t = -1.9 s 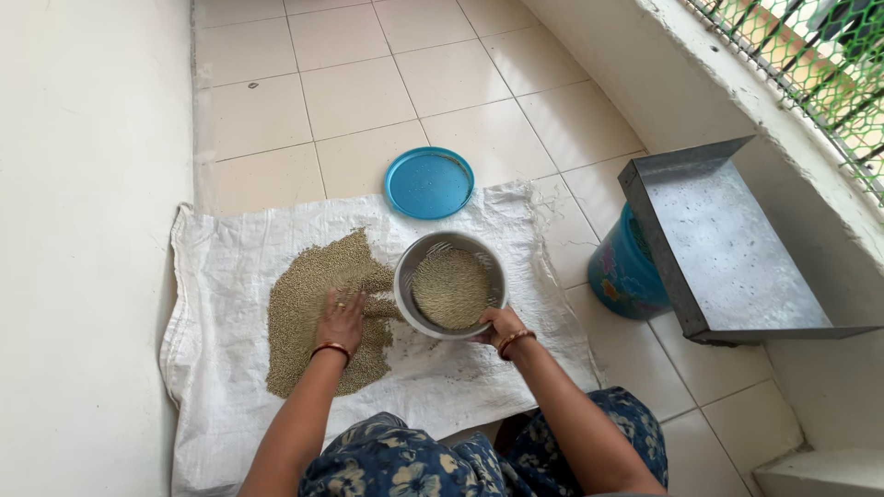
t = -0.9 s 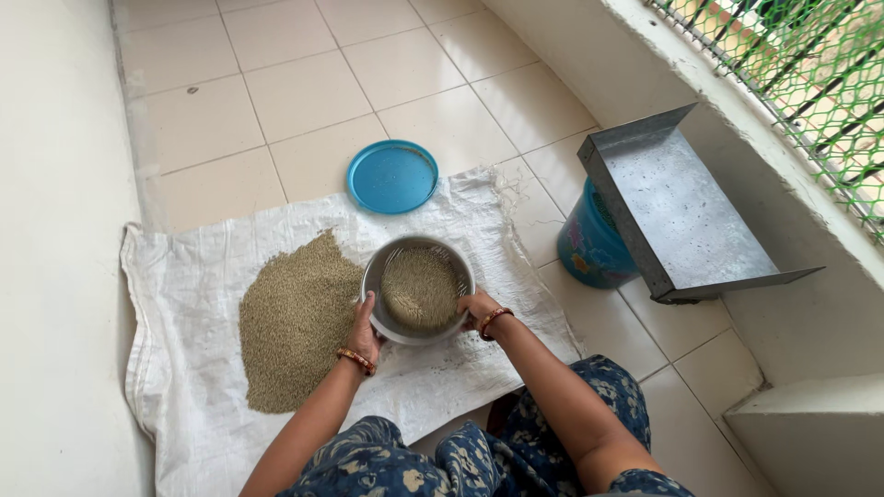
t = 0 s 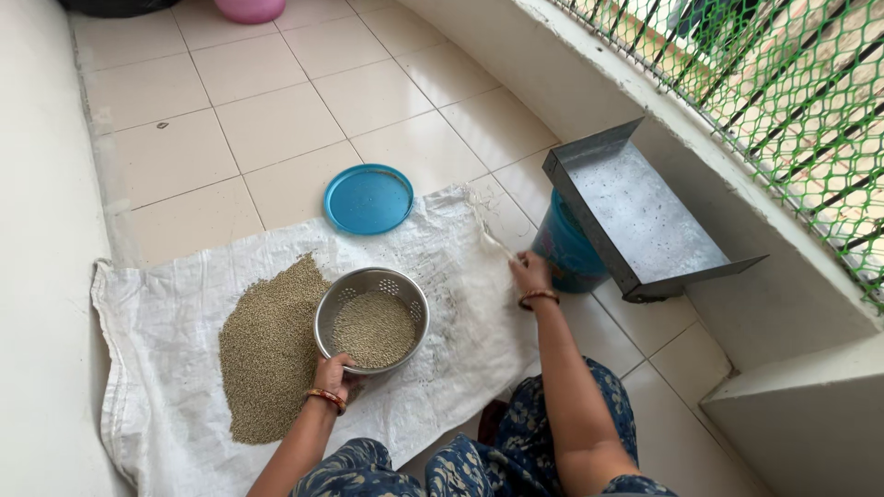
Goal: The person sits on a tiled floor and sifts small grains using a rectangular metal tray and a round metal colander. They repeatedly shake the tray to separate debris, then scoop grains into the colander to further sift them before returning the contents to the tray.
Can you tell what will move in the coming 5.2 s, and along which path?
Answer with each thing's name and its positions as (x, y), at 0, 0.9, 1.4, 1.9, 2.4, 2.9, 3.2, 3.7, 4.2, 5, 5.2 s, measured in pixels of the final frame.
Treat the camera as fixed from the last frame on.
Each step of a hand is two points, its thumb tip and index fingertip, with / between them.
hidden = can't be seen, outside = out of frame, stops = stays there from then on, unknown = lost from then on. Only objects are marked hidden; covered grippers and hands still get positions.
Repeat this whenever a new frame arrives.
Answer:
round steel colander: (372, 320) (408, 313) (407, 320) (405, 327) (405, 326) (407, 327) (405, 324) (405, 321) (395, 293) stops
left hand: (352, 361)/(334, 336) (429, 431)/(427, 385) (423, 424)/(423, 412) (378, 365)/(356, 333) (379, 364)/(354, 332) (377, 363)/(354, 329) (377, 361)/(352, 328) (378, 354)/(359, 326) (365, 326)/(340, 294) (358, 328)/(337, 297) (357, 331)/(336, 300)
right hand: (511, 262)/(517, 258) (451, 317)/(454, 287) (448, 303)/(453, 284) (402, 325)/(404, 297) (397, 361)/(380, 334) (402, 351)/(385, 336) (408, 360)/(388, 340) (401, 342)/(389, 319) (395, 329)/(377, 303) (398, 331)/(377, 307) (390, 336)/(371, 314)

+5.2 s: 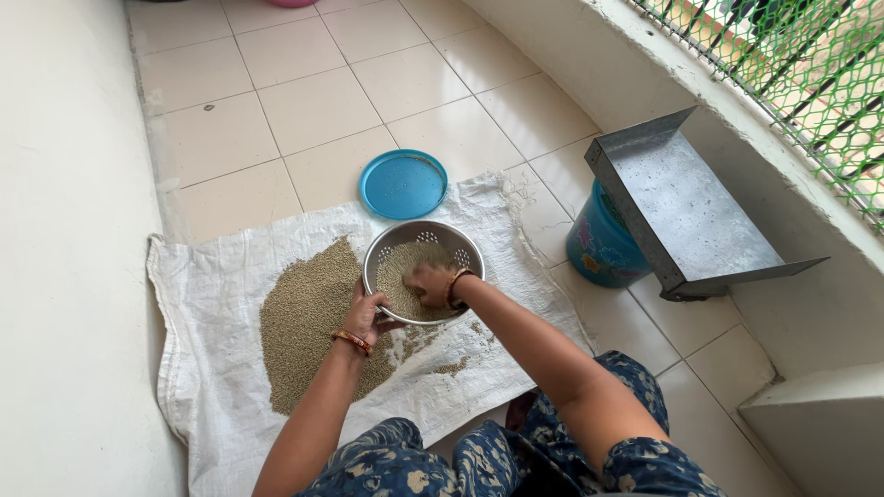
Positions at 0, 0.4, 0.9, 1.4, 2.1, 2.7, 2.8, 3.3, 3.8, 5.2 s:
round steel colander: (424, 272) (419, 276) (413, 274) (402, 280) (300, 292) (329, 282) (359, 274) (435, 272) (364, 294) (306, 295)
left hand: (391, 304)/(371, 274) (384, 306)/(365, 274) (379, 308)/(358, 276) (370, 318)/(347, 286) (241, 319)/(243, 305) (255, 317)/(255, 305) (268, 313)/(266, 300) (372, 303)/(364, 292) (343, 334)/(316, 315) (289, 343)/(257, 322)
right hand: (422, 310)/(404, 288) (419, 305)/(399, 291) (430, 298)/(402, 290) (424, 276)/(411, 261) (354, 298)/(334, 247) (375, 300)/(377, 267) (395, 301)/(397, 283) (473, 294)/(479, 267) (456, 279)/(466, 265) (387, 325)/(385, 298)

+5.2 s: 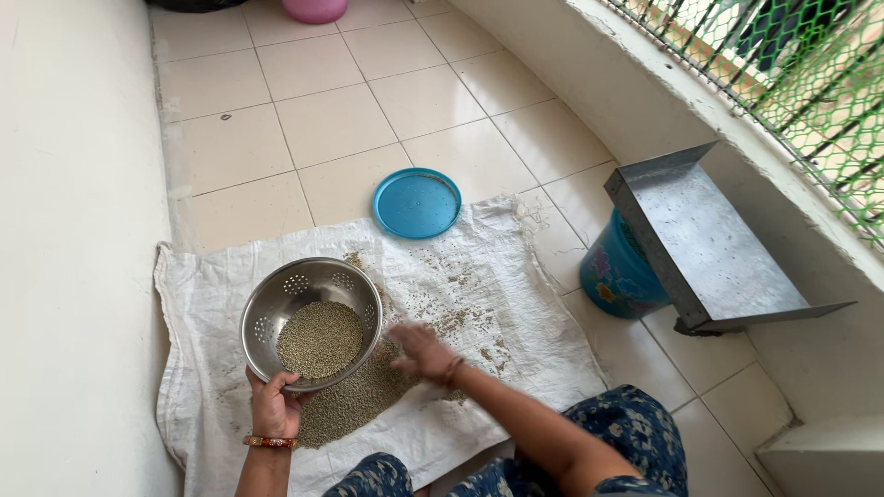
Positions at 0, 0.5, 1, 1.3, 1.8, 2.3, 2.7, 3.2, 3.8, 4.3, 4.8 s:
round steel colander: (312, 323) (344, 320) (443, 288) (449, 283) (444, 299) (442, 307) (439, 317) (444, 330) (452, 311) (447, 321) (453, 334)
left hand: (293, 375)/(260, 351) (329, 371)/(296, 345) (420, 363)/(409, 341) (463, 443)/(471, 430) (461, 434)/(465, 429) (455, 419)/(458, 403) (401, 352)/(380, 336) (413, 348)/(389, 332) (410, 349)/(389, 332) (417, 360)/(393, 332) (421, 373)/(394, 340)
right hand: (394, 357)/(393, 327) (384, 368)/(384, 343) (481, 306)/(486, 277) (490, 303)/(494, 272) (487, 297)/(490, 272) (487, 296)/(492, 274) (477, 312)/(482, 291) (485, 317)/(490, 300) (488, 312)/(489, 294) (486, 310)/(489, 295) (436, 372)/(428, 343)

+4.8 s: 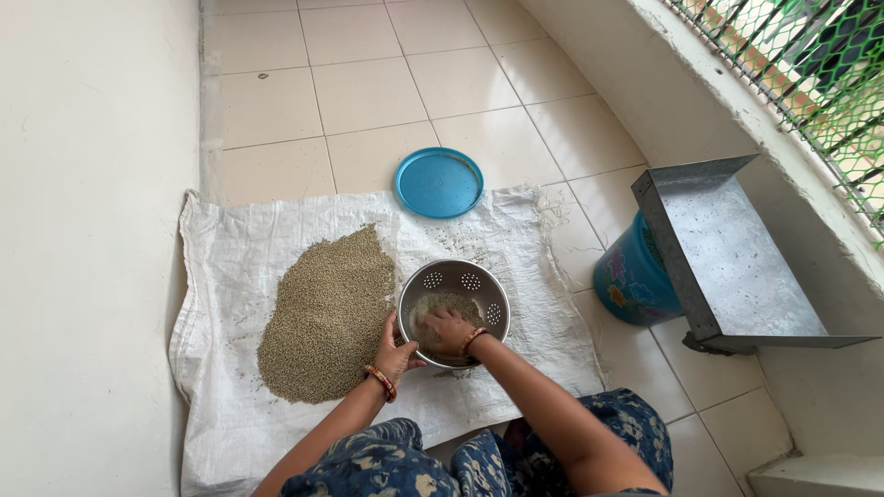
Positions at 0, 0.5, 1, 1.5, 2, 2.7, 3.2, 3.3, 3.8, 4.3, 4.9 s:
right hand: (432, 347)/(428, 318) (454, 293)/(444, 291) (470, 346)/(462, 351) (453, 324)/(461, 299) (449, 306)/(440, 302) (456, 345)/(439, 340) (471, 313)/(464, 292) (462, 317)/(445, 297) (465, 334)/(447, 332) (460, 318)/(445, 292) (472, 336)/(463, 341)

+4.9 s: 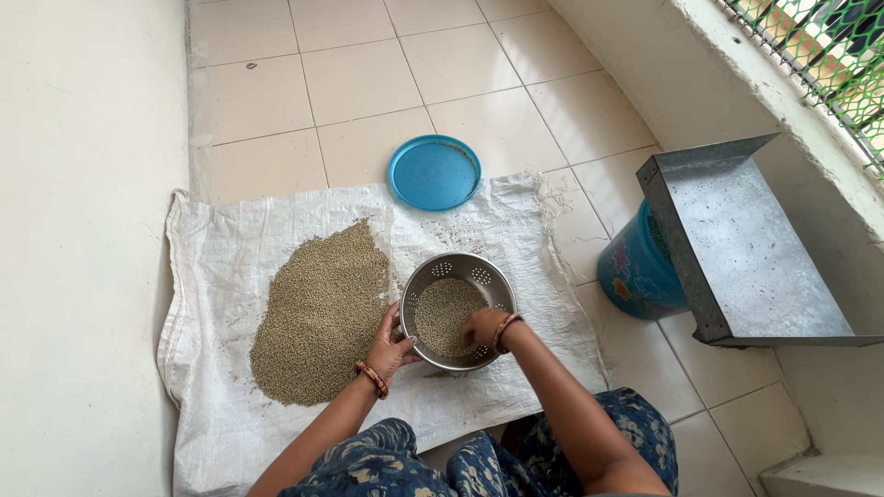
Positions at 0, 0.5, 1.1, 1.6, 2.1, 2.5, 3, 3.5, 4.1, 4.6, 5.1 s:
round steel colander: (459, 311) (457, 309) (454, 303) (448, 304) (436, 306) (441, 298) (438, 312) (449, 300) (445, 310) (449, 292) (445, 308)
left hand: (415, 340)/(400, 300) (417, 339)/(399, 299) (413, 336)/(397, 297) (392, 301)/(410, 289) (407, 300)/(423, 284) (426, 311)/(429, 285) (435, 322)/(422, 285) (399, 295)/(424, 285) (399, 300)/(423, 290) (411, 307)/(423, 294) (390, 301)/(397, 282)
right hand: (472, 334)/(462, 339) (481, 308)/(472, 280) (493, 273)/(500, 257) (492, 287)/(496, 267) (491, 276)/(491, 259) (490, 276)/(486, 262) (489, 273)/(485, 261) (497, 276)/(493, 263) (497, 279)/(495, 266) (492, 300)/(502, 287) (495, 291)/(497, 276)

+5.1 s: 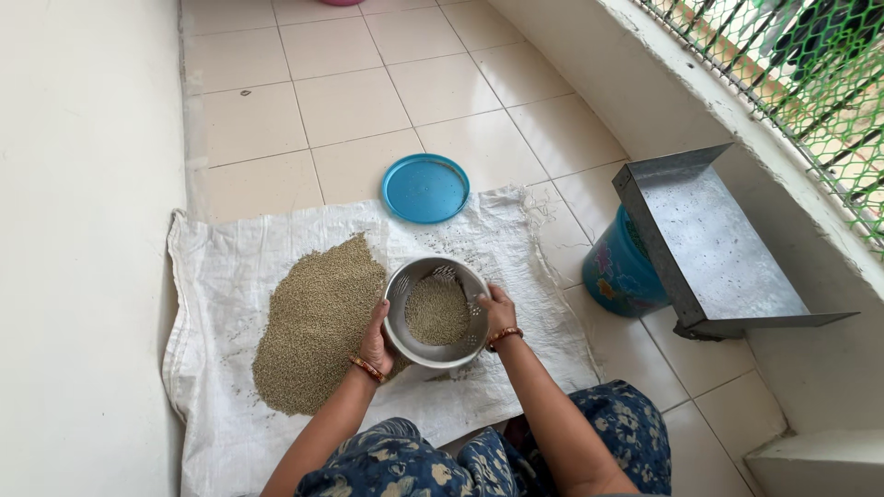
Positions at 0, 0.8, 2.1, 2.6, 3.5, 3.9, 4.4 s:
round steel colander: (437, 311) (430, 285) (386, 287) (356, 264) (446, 274) (464, 272) (314, 260)
rectangular metal tray: (714, 246) (714, 246) (718, 238) (524, 263) (481, 303) (483, 308) (470, 304)
left hand: (385, 304)/(390, 288) (404, 315)/(404, 309) (369, 324)/(371, 317) (343, 315)/(337, 296) (403, 295)/(406, 260) (428, 289)/(432, 279) (329, 308)/(304, 306)
right hand: (482, 293)/(484, 279) (483, 268)/(480, 257) (750, 307)/(758, 306) (585, 308)/(614, 287) (535, 316)/(549, 307) stops

